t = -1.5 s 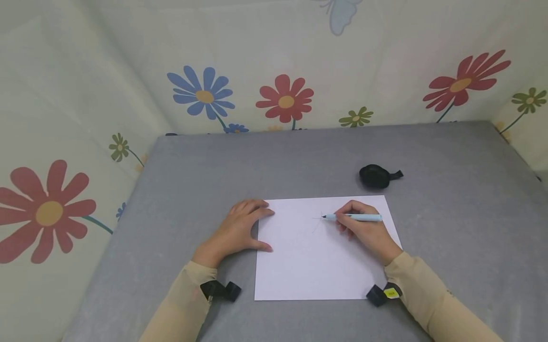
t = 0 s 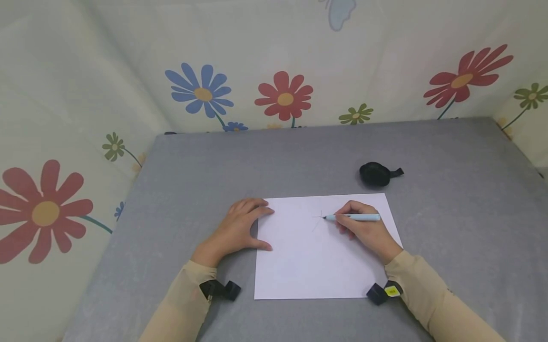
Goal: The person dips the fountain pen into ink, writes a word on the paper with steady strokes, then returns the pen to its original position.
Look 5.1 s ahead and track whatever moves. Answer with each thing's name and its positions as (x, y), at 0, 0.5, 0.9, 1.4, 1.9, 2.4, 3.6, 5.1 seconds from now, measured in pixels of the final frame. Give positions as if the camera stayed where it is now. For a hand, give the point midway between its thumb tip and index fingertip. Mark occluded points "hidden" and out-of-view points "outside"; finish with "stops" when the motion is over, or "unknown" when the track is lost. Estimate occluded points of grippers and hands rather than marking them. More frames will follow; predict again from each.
light blue pen: (352, 218) (354, 218) (356, 219) (359, 220) (362, 222) (364, 224) (370, 226) (374, 225)
right hand: (328, 217) (330, 218) (332, 218) (335, 219) (338, 221) (340, 222) (344, 225) (349, 223)

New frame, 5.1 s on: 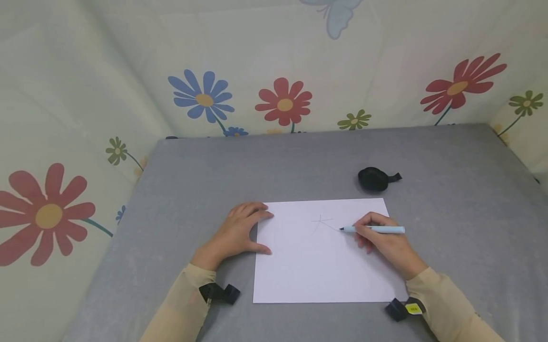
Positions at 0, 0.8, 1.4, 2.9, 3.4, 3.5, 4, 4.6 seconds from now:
light blue pen: (372, 229) (373, 226) (373, 225) (391, 202) (399, 194) (400, 193) (405, 189) (405, 188)
right hand: (348, 226) (346, 222) (347, 220) (362, 196) (369, 188) (370, 187) (374, 186) (379, 181)

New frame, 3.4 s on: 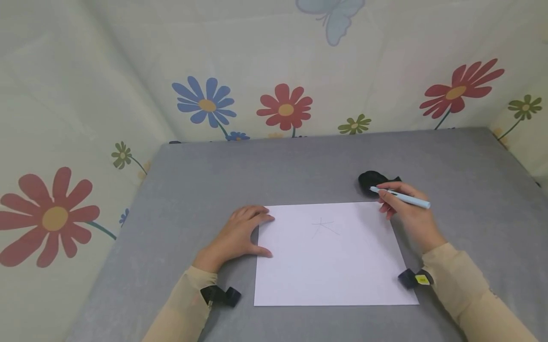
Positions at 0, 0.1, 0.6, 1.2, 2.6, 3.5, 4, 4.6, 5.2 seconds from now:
right hand: (369, 190) (371, 190) (374, 189) (379, 184) (385, 180) (390, 180) (389, 183) (388, 186) (389, 189)

